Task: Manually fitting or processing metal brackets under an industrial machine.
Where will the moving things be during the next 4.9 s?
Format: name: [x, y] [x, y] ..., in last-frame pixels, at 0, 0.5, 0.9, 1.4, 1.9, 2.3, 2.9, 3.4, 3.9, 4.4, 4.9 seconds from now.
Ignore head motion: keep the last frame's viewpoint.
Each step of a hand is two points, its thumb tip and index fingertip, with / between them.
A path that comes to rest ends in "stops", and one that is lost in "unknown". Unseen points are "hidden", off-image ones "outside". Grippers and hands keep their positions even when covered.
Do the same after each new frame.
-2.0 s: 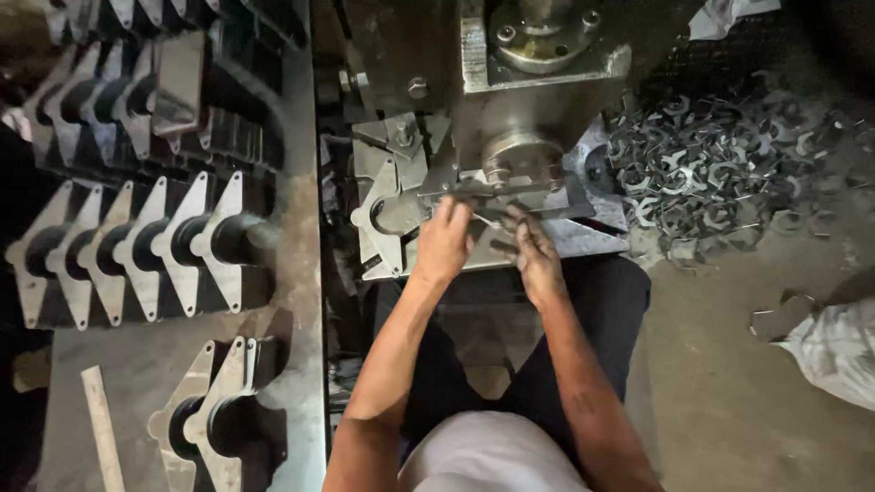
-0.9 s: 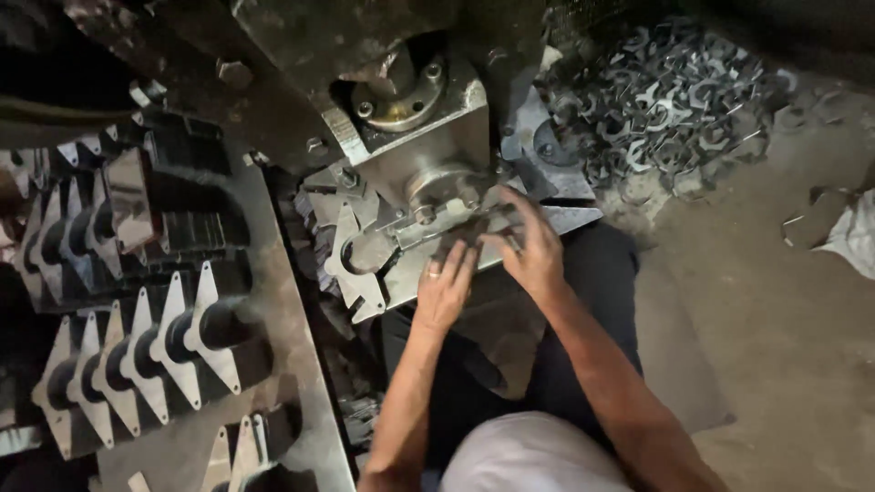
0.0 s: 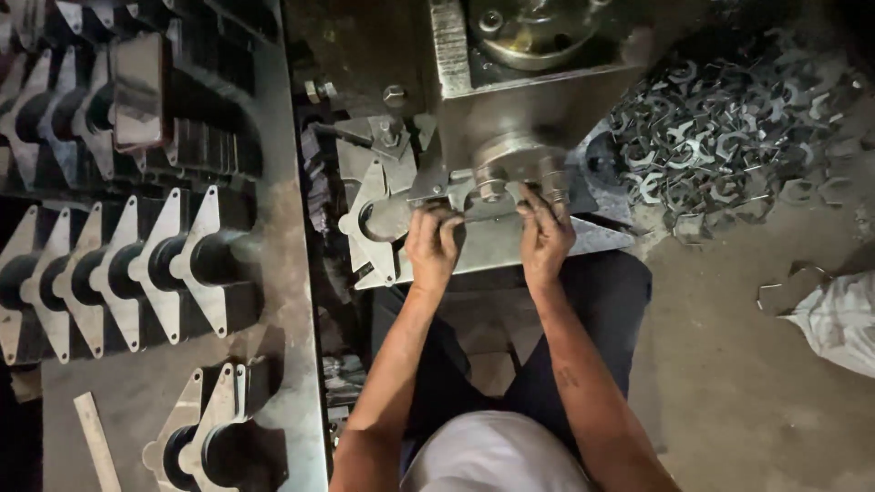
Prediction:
forked steel bracket: [491, 200] [482, 210] [577, 179] hidden hidden hidden hidden hidden hidden hidden hidden
forked steel bracket: [360, 223] [360, 223] [358, 217] [447, 208] [452, 219] [482, 206] [485, 209] [499, 211] [493, 196] [490, 193] [491, 205]
left hand: [452, 218]/[452, 218] [423, 223]/[408, 207] [350, 203]/[341, 210] [447, 214]/[446, 232] [448, 252]/[435, 245] [466, 216]/[468, 204] [466, 234]/[469, 234] [488, 249]/[494, 227] [466, 223]/[456, 208] [461, 224]/[446, 218] [458, 218]/[445, 218]
right hand: [530, 206]/[525, 190] [519, 211]/[530, 201] [573, 174]/[580, 178] [477, 236]/[469, 253] [498, 219]/[472, 246] [522, 217]/[504, 209] [509, 224]/[496, 223] [519, 227]/[552, 193] [517, 222]/[536, 196] [524, 213]/[525, 196] [526, 208]/[527, 195]

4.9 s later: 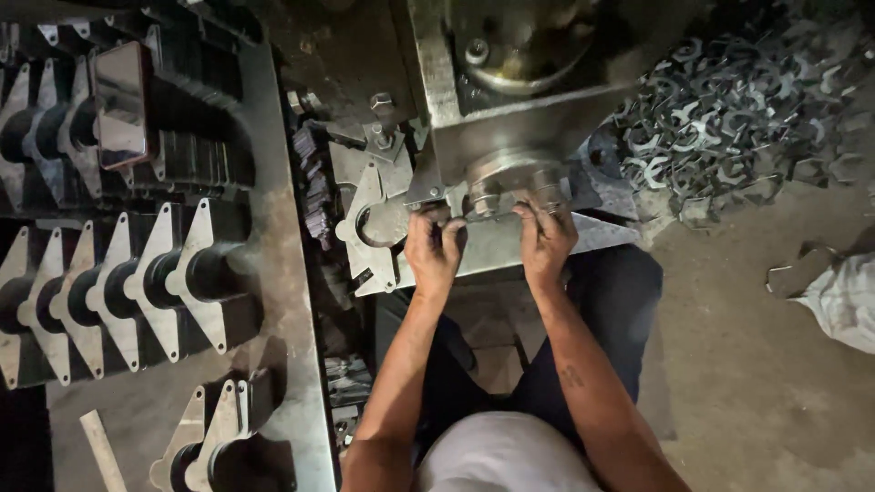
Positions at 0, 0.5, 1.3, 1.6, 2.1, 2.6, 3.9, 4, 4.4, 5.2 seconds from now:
forked steel bracket: [357, 227] [361, 207] [460, 221] [459, 222] [485, 216] [486, 213] [482, 207] [483, 207] [481, 213] hidden
forked steel bracket: hidden hidden [364, 228] [364, 228] [364, 228] [364, 228] [364, 228] [364, 228] [364, 228] [402, 238]
left hand: [456, 219]/[443, 219] [356, 209]/[332, 218] [444, 221]/[449, 242] [453, 247]/[445, 250] [457, 230]/[460, 209] [465, 236]/[468, 232] [455, 246]/[442, 229] [452, 232]/[442, 230] [451, 231]/[441, 231] [403, 233]/[392, 231]
right hand: [524, 208]/[526, 194] [515, 206]/[524, 201] [482, 239]/[471, 248] [485, 225]/[475, 242] [533, 221]/[513, 202] [510, 228]/[498, 224] [524, 225]/[517, 203] [522, 221]/[521, 203] [522, 214]/[523, 200] [601, 196]/[561, 200]

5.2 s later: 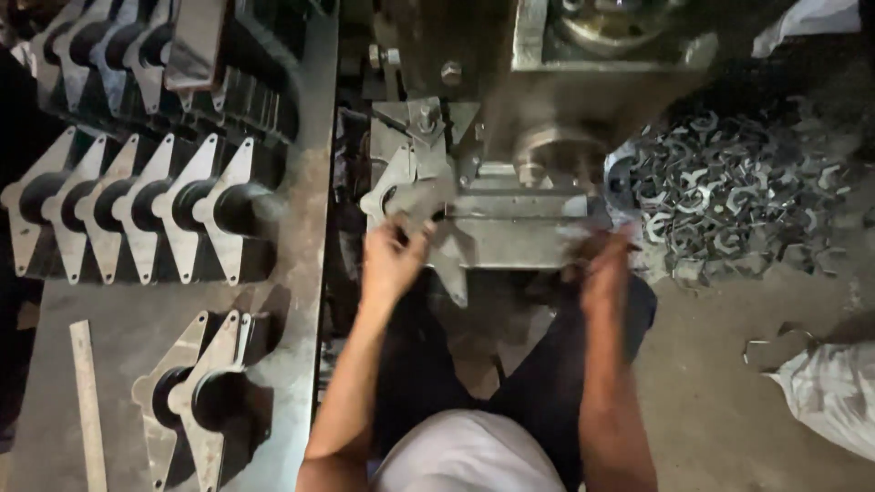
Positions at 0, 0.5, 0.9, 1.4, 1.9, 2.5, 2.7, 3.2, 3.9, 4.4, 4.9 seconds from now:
forked steel bracket: [428, 230] [486, 221] [486, 218] [503, 219] [508, 256] [529, 232] [529, 224] [527, 219] [517, 225] [513, 229] [665, 200]
forked steel bracket: [384, 200] [384, 200] [384, 200] [384, 200] [384, 200] [384, 200] [384, 200] [384, 200] [384, 200] [384, 200] [394, 235]
left hand: [429, 225]/[419, 221] [473, 227]/[468, 241] [476, 246]/[470, 250] [489, 231]/[488, 198] [492, 240]/[490, 243] [506, 255]/[506, 250] [506, 256]/[505, 248] [530, 240]/[550, 213] [479, 238]/[475, 239] [455, 230]/[440, 208] [397, 217]/[383, 220]
right hand: [627, 229]/[586, 226] [502, 235]/[497, 244] [499, 237]/[494, 246] [541, 245]/[514, 245] [530, 270]/[519, 275] [544, 252]/[530, 238] [539, 250]/[527, 240] [543, 243]/[556, 230] [554, 243]/[554, 226] [541, 239]/[553, 233] [660, 223]/[623, 228]

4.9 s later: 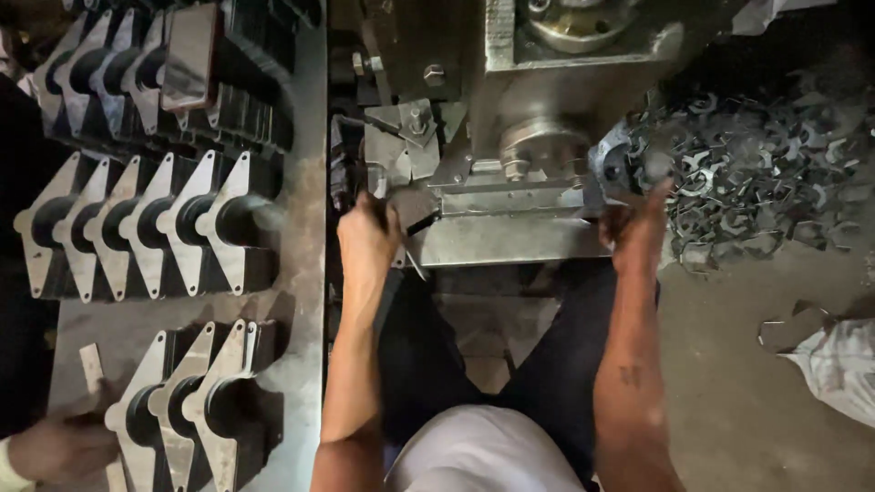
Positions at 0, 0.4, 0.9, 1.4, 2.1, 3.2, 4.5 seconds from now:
forked steel bracket: [387, 223] [479, 215] [487, 205] [482, 195] [501, 219] [518, 195] [497, 192]
left hand: [389, 205]/[376, 209] [470, 212]/[471, 222] [478, 233]/[470, 243] [484, 242]/[472, 218] [483, 239]/[488, 241] [509, 211]/[497, 186] [379, 202]/[363, 216]
right hand: [654, 185]/[618, 194] [503, 244]/[486, 259] [509, 224]/[499, 245] [555, 219]/[504, 247] [517, 235]/[507, 235] [541, 223]/[565, 201] [543, 201]/[549, 200]

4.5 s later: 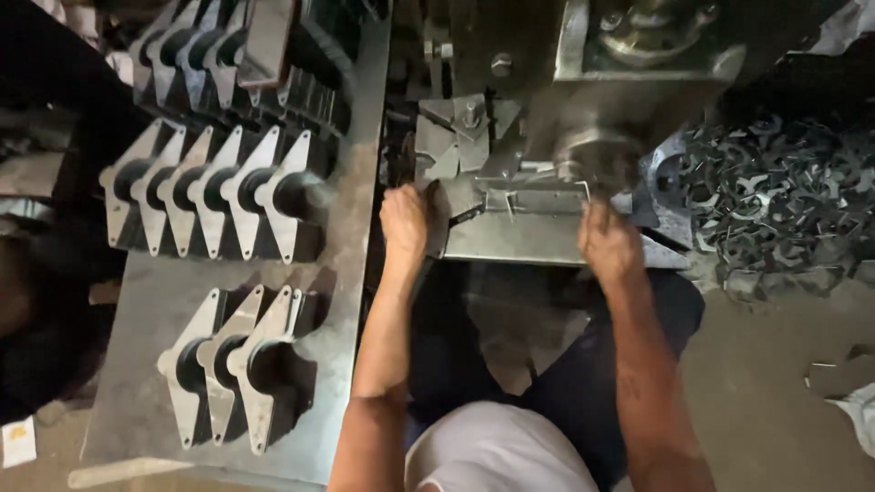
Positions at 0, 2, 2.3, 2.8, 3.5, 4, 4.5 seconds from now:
forked steel bracket: [425, 202] [499, 198] [560, 217] [575, 198] [576, 217] [563, 205] [566, 218]
left hand: [428, 194]/[411, 205] [466, 193]/[468, 191] [533, 235]/[531, 232] [542, 241]/[542, 238] [572, 228]/[595, 202] [526, 229]/[513, 214] [523, 223]/[516, 221]
right hand: [593, 209]/[599, 209] [574, 227]/[556, 208] [562, 236]/[549, 228] [568, 230]/[561, 224] [597, 236]/[613, 227] [593, 231]/[600, 213] [595, 228]/[597, 217]

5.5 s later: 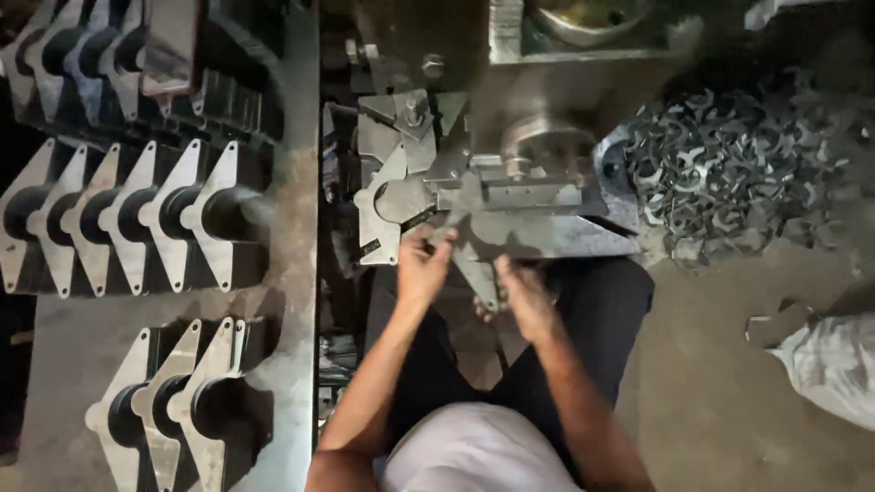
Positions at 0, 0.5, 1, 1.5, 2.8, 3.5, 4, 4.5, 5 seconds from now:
forked steel bracket: [465, 243] [476, 203] [481, 200] [487, 211] [525, 205] [517, 210] [514, 202] [511, 211] [513, 217]
left hand: [450, 234]/[442, 240] [462, 225]/[458, 240] [467, 233]/[455, 226] [473, 210]/[472, 204] [526, 220]/[544, 194] [481, 230]/[479, 223] [472, 235]/[458, 219] [476, 224]/[470, 215] [478, 219]/[468, 214]
right hand: [513, 257]/[493, 266] [498, 222]/[488, 235] [523, 202]/[494, 219] [544, 219]/[522, 203] [542, 229]/[559, 212] [557, 222]/[555, 203] [548, 229]/[561, 216] [548, 215]/[554, 199] [548, 215]/[556, 206]

